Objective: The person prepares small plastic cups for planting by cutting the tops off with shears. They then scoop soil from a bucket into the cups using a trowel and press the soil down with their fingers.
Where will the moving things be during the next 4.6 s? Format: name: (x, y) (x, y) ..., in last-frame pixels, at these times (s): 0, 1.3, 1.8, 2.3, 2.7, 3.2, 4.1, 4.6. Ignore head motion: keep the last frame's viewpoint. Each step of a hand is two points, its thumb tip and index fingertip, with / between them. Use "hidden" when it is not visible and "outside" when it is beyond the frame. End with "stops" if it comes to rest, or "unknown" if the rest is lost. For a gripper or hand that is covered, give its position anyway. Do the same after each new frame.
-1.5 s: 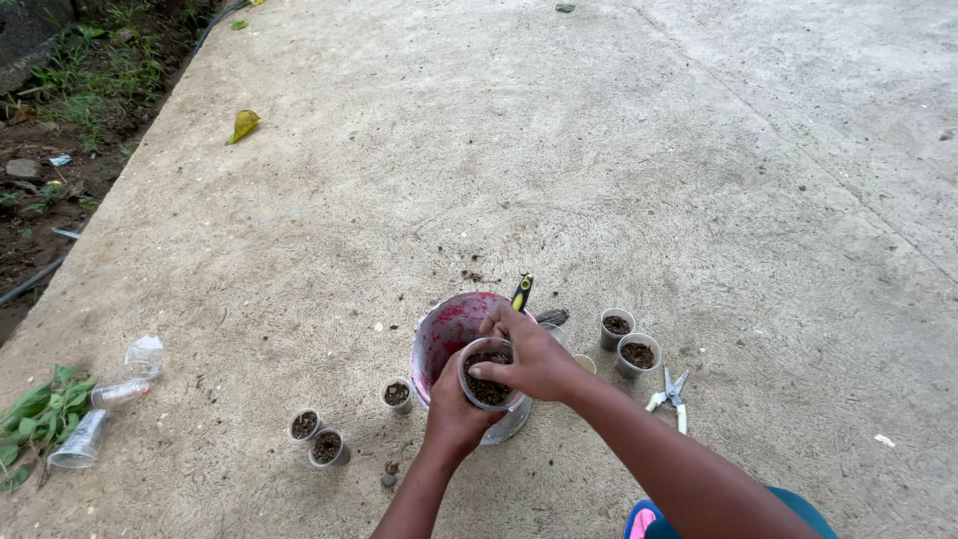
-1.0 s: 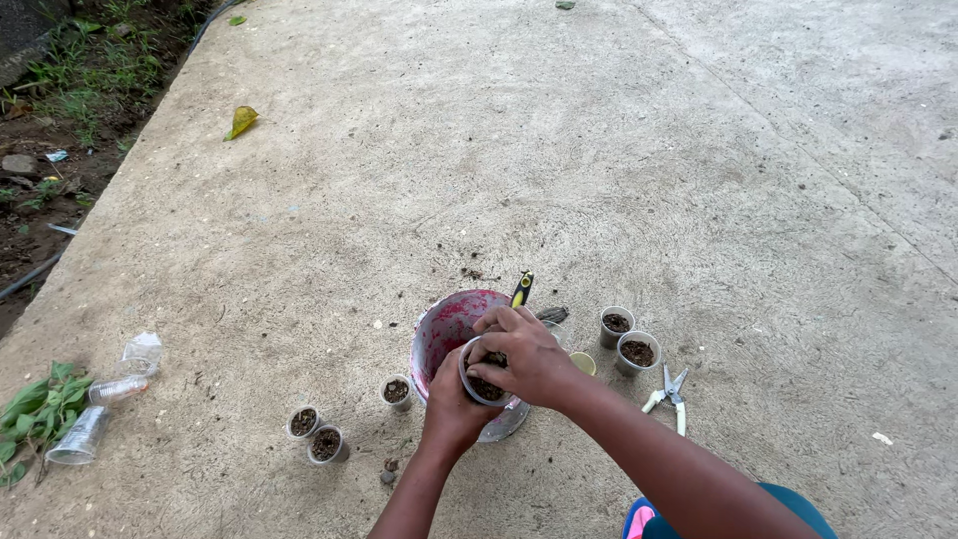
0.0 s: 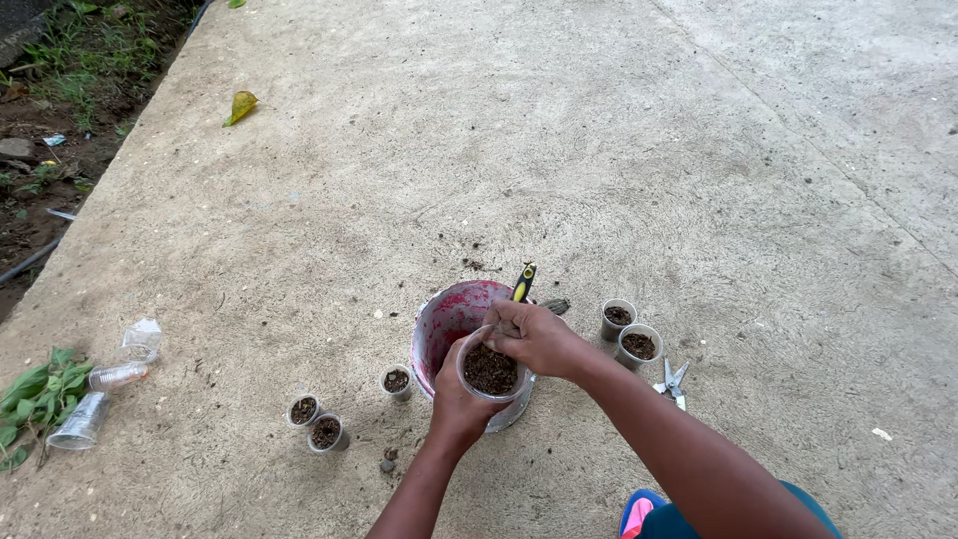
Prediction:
clear plastic cup of soil: (491, 367) (496, 366) (499, 372) (482, 343) (461, 353) (478, 380) (464, 349) (467, 347)
left hand: (523, 391)/(489, 332) (520, 392)/(492, 339) (528, 399)/(500, 348) (509, 370)/(482, 316) (487, 375)/(457, 334) (494, 418)/(476, 353) (487, 363)/(457, 333) (490, 364)/(458, 333)
right hand: (487, 343)/(489, 339) (496, 352)/(502, 342) (487, 358)/(502, 344) (467, 336)/(476, 300) (456, 332)/(464, 332) (466, 362)/(466, 354) (456, 351)/(453, 340) (475, 305)/(484, 307)

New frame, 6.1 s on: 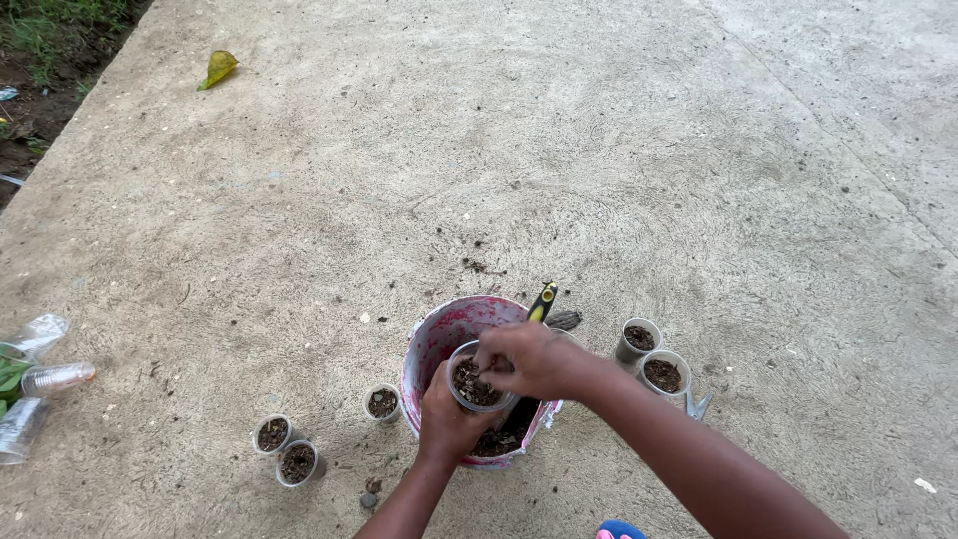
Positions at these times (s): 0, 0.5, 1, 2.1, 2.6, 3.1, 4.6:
right hand: (482, 381)/(491, 372) (499, 337)/(503, 334) (500, 385)/(490, 362) (506, 378)/(501, 373) (496, 321)/(508, 263) (478, 395)/(484, 345) (484, 359)/(491, 354)

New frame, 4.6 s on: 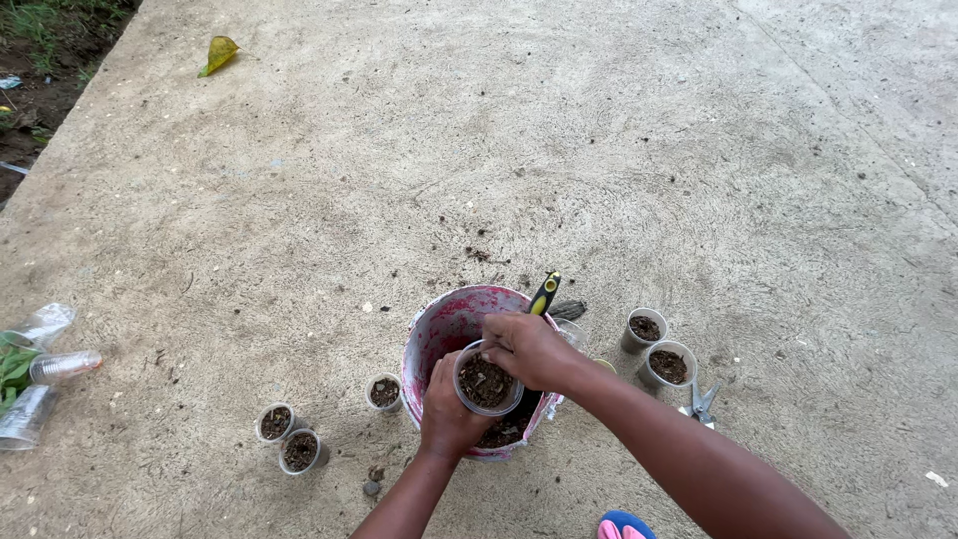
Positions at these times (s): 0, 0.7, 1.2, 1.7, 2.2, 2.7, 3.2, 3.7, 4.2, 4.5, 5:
right hand: (486, 356)/(494, 351) (477, 367)/(489, 356) (475, 367)/(494, 352) (485, 367)/(493, 358) (496, 321)/(498, 316) (483, 372)/(492, 350) (480, 367)/(493, 356) (474, 375)/(494, 355) (482, 387)/(489, 360) (475, 383)/(484, 352) (474, 382)/(473, 364)

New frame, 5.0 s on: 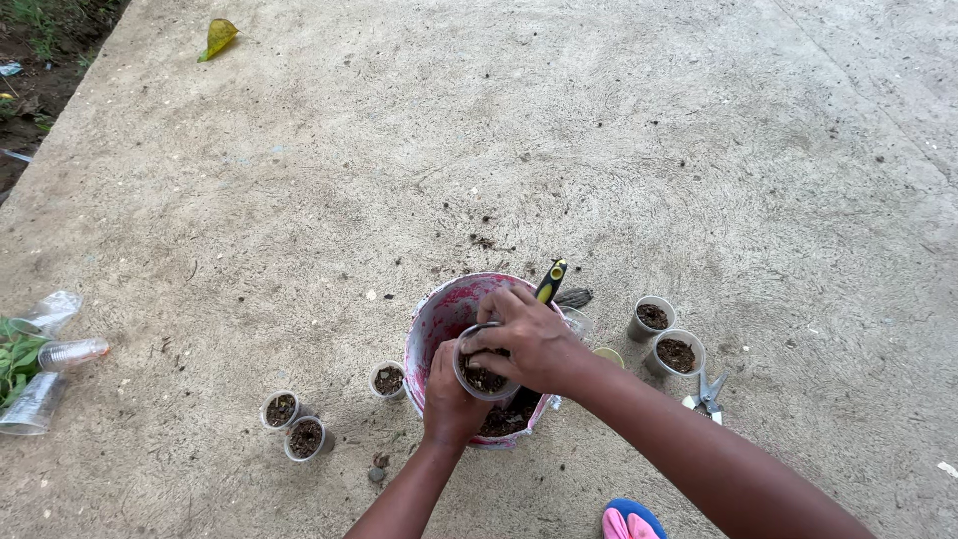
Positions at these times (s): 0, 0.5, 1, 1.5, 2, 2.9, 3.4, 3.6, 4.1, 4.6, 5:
clear plastic cup of soil: (488, 364) (493, 364) (488, 361) (488, 362) (488, 360) (490, 364) (494, 370) (493, 370) (505, 383) (489, 363) (490, 364)
right hand: (476, 368)/(476, 349) (480, 374)/(478, 355) (499, 383)/(468, 298) (487, 363)/(485, 346) (482, 312)/(486, 313) (480, 370)/(489, 330) (473, 366)/(490, 342) (472, 360)/(488, 344) (485, 367)/(484, 359) (482, 344)/(493, 330) (489, 360)/(497, 335)

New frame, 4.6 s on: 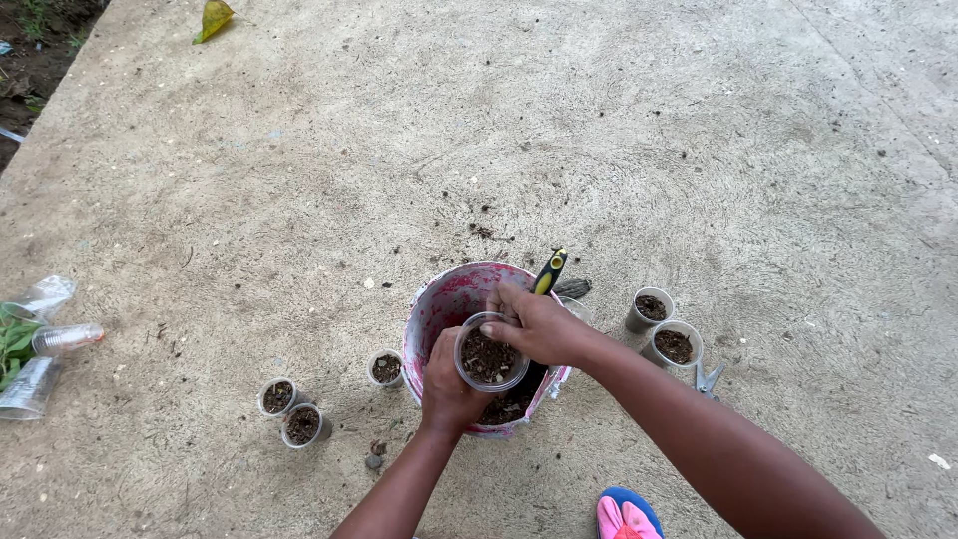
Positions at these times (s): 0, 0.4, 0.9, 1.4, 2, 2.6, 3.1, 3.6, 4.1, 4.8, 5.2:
right hand: (484, 333)/(496, 319) (491, 349)/(499, 323) (504, 427)/(491, 339) (502, 389)/(486, 344) (508, 381)/(482, 344) (507, 377)/(484, 350) (512, 382)/(488, 348) (504, 376)/(492, 340) (508, 385)/(490, 352) (509, 388)/(494, 356) (508, 415)/(493, 349)

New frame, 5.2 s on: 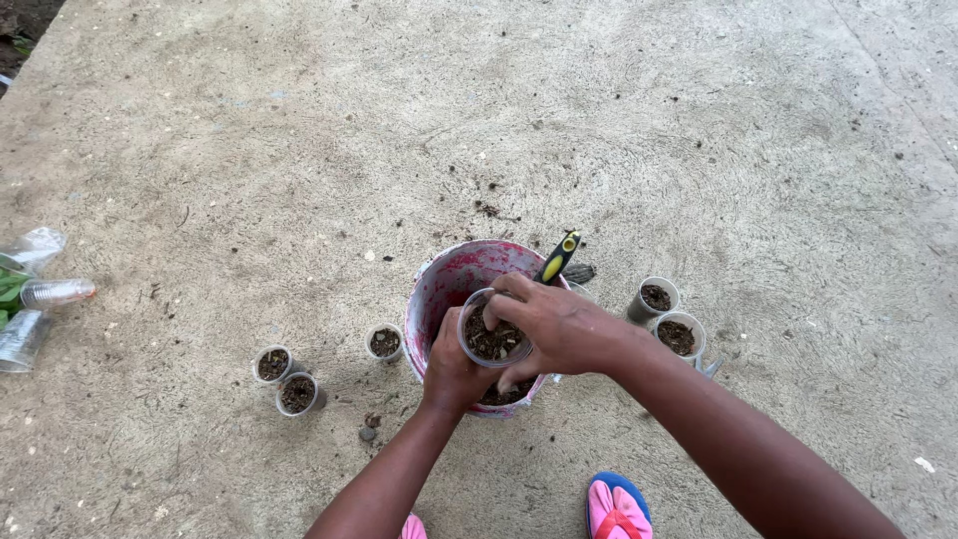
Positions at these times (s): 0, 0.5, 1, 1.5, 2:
clear plastic cup of soil: (495, 328) (506, 338) (504, 338) (422, 359) (272, 414)
left hand: (519, 356)/(484, 312) (518, 355)/(488, 314) (517, 354)/(487, 315) (454, 376)/(408, 334) (317, 416)/(251, 393)
right hand: (509, 392)/(497, 325) (489, 337)/(511, 303) (489, 324)/(509, 292) (431, 310)/(441, 314) (301, 357)/(328, 349)

